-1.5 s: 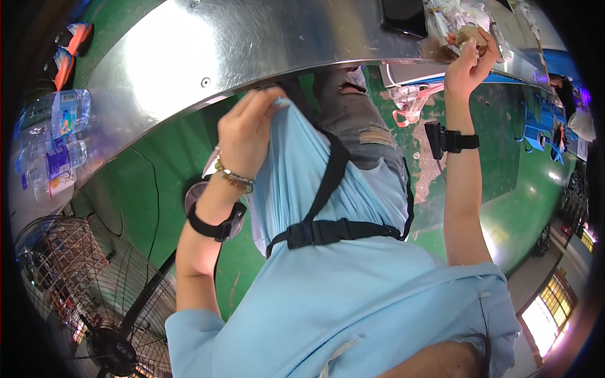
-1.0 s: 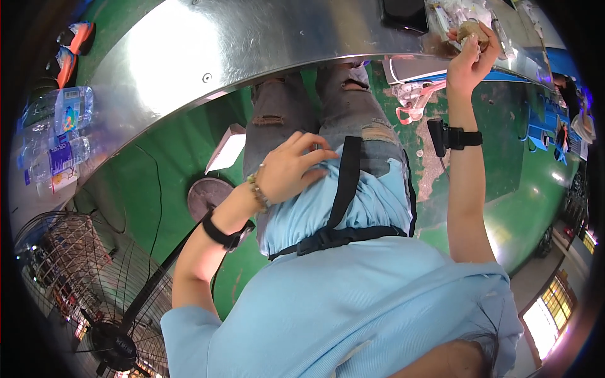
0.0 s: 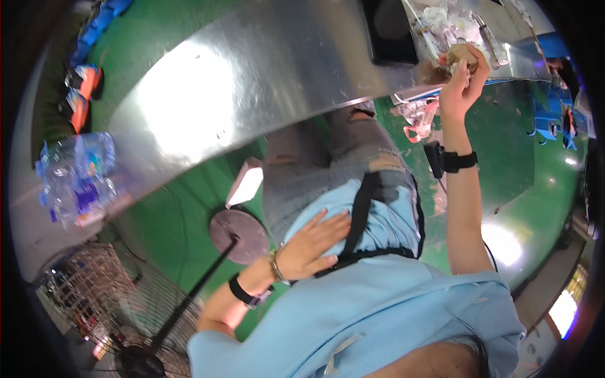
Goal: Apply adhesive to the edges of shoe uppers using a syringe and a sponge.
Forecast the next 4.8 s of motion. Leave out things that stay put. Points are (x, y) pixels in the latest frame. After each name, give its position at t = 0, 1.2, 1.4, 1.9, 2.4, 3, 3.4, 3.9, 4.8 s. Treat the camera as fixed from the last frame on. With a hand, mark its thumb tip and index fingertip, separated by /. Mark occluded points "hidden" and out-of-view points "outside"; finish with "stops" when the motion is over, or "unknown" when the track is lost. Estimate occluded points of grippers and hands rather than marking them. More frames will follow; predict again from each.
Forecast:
syringe with sponge: (458, 57) (464, 64) (464, 64) (473, 60) (505, 80) (549, 121) (532, 121) (389, 75) (366, 99)
coral and blue sneaker: hidden outside outside (226, 165) (183, 99) outside outside (199, 83) (209, 113)
left hand: (337, 260)/(349, 226) outside outside (194, 227)/(197, 210) (93, 123)/(84, 57) unknown
right hand: (461, 61)/(469, 48) (455, 64)/(464, 51) (458, 64)/(463, 51) (482, 66)/(486, 54) (549, 109)/(517, 60) unknown

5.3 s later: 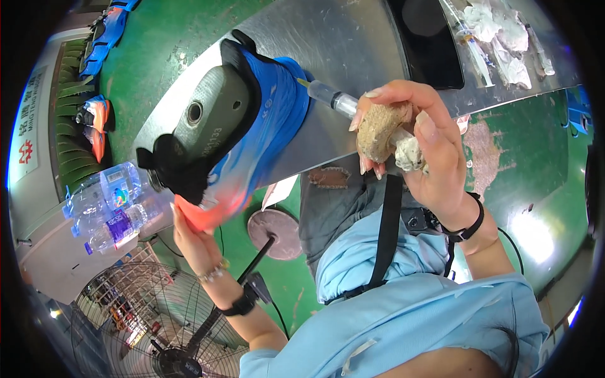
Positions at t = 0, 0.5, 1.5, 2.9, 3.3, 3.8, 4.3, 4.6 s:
syringe with sponge: (364, 118) (364, 167) (499, 258) (517, 202) (539, 117) (523, 64) (527, 63) (522, 63)
coral and blue sneaker: (232, 132) (276, 164) (312, 126) (291, 30) (130, 63) (122, 76) stops
left hand: (172, 210)/(182, 197) (287, 262)/(289, 220) (370, 163)/(396, 84) (351, 28)/(373, 35) (127, 84)/(144, 74) outside outside outside
right hand: (429, 114)/(370, 91) (426, 166)/(370, 148) (489, 368)/(517, 337) (493, 308)/(512, 263) (545, 149)/(540, 116) (528, 84)/(519, 60) (524, 79)/(524, 64) (513, 69)/(519, 58)

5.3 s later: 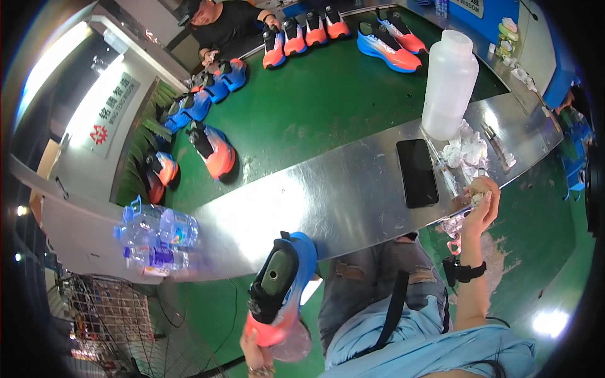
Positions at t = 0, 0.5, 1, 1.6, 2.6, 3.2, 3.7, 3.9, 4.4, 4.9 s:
syringe with sponge: (475, 194) (465, 229) (457, 272) (406, 242) (375, 251) (363, 234) (357, 238) (356, 246) (365, 277) (419, 274)
coral and blue sneaker: (282, 288) (279, 262) (307, 264) (287, 225) (267, 236) (281, 226) (300, 257) (306, 260) (305, 264) (326, 242)
left hand: (254, 327)/(254, 314) (268, 258)/(215, 203) (335, 299)/(296, 197) (281, 235)/(226, 152) (193, 169)/(204, 163) (217, 213)/(226, 211) (281, 316)/(276, 300) (307, 326)/(301, 302) (322, 321)/(330, 295) (351, 270)/(370, 240)
right hand: (487, 192)/(481, 179) (533, 227)/(496, 229) (526, 273)/(506, 297) (480, 239)/(446, 265) (414, 247)/(383, 261) (390, 218)/(361, 230) (385, 216)/(356, 226) (386, 225)/(355, 236) (398, 255)/(365, 270) (485, 272)/(437, 277)

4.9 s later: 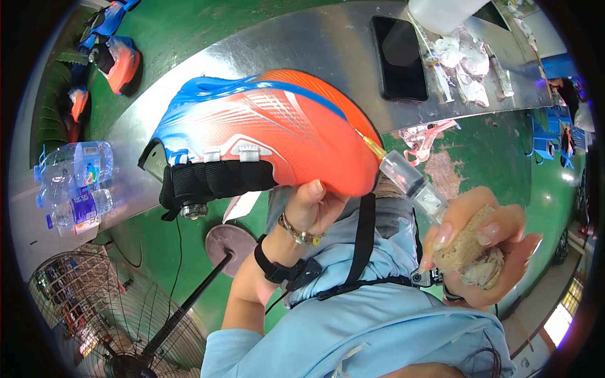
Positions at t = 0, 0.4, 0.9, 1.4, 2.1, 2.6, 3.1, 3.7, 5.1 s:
syringe with sponge: (440, 215) (445, 202) (429, 192) (443, 175) (474, 89) (473, 95) (467, 99) (468, 97) (533, 144)
coral and blue sneaker: (265, 142) (273, 118) (270, 82) (258, 64) (129, 41) stops
coral and blue sneaker: hidden hidden hidden hidden outside outside outside outside (175, 156)
left hand: (306, 185)/(331, 139) (320, 148)/(338, 106) (321, 87)/(332, 79) (301, 62)/(323, 72) (221, 107)/(214, 80) (218, 115)/(213, 92) outside outside (141, 123)/(75, 54)
right hand: (540, 241)/(476, 231) (530, 263)/(472, 222) (505, 251)/(424, 220) (488, 242)/(446, 201) (490, 99)/(480, 82) (490, 107)/(478, 87) (475, 106)/(467, 92) (470, 102)/(462, 89) (589, 188)/(570, 95)

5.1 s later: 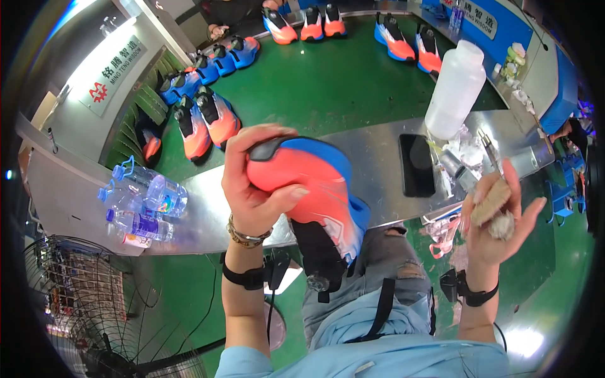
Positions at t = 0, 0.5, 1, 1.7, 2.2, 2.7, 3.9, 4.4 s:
syringe with sponge: (482, 194) (454, 208) (428, 201) (384, 212) (396, 233) (383, 206) (389, 236) (442, 246)
coral and blue sneaker: (312, 198) (330, 189) (306, 183) (270, 197) (254, 205) (272, 189) (317, 228) (342, 210)
left hand: (299, 181)/(259, 127) (355, 222)/(324, 131) (323, 198)/(278, 109) (220, 126)/(234, 108) (197, 119)/(204, 115) (223, 150)/(237, 153) (319, 291)/(330, 269) (366, 241)/(385, 216)
right hand: (540, 198)/(501, 151) (536, 175)/(513, 161) (499, 183)/(470, 195) (432, 200)/(395, 209) (434, 215)/(394, 231) (415, 194)/(375, 200) (428, 212)/(386, 210) (502, 243)/(463, 233)

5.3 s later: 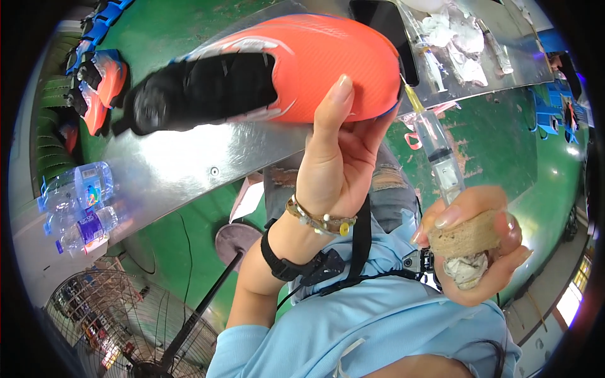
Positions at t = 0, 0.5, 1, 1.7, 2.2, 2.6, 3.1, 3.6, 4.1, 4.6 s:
syringe with sponge: (454, 197) (432, 208) (491, 186) (479, 75) (477, 72) (458, 62) (463, 70) (468, 63) stops
coral and blue sneaker: (269, 77) (273, 68) (197, 51) (122, 47) stops
left hand: (333, 81)/(353, 68) (343, 61)/(358, 66) (246, 49)/(283, 53) (174, 151)/(171, 143) (178, 152)/(178, 144) (190, 153)/(189, 144) (192, 147)/(192, 143) (202, 142)/(198, 132) (198, 135)/(198, 134) (196, 134)/(196, 131)
right hand: (524, 257)/(484, 210) (477, 258)/(448, 229) (508, 221)/(488, 180) (484, 84)/(472, 64) (488, 76)/(478, 57) (471, 66)/(464, 49) (490, 73)/(475, 53) (483, 66)/(483, 45) (480, 65)/(486, 49) (489, 66)/(484, 47)

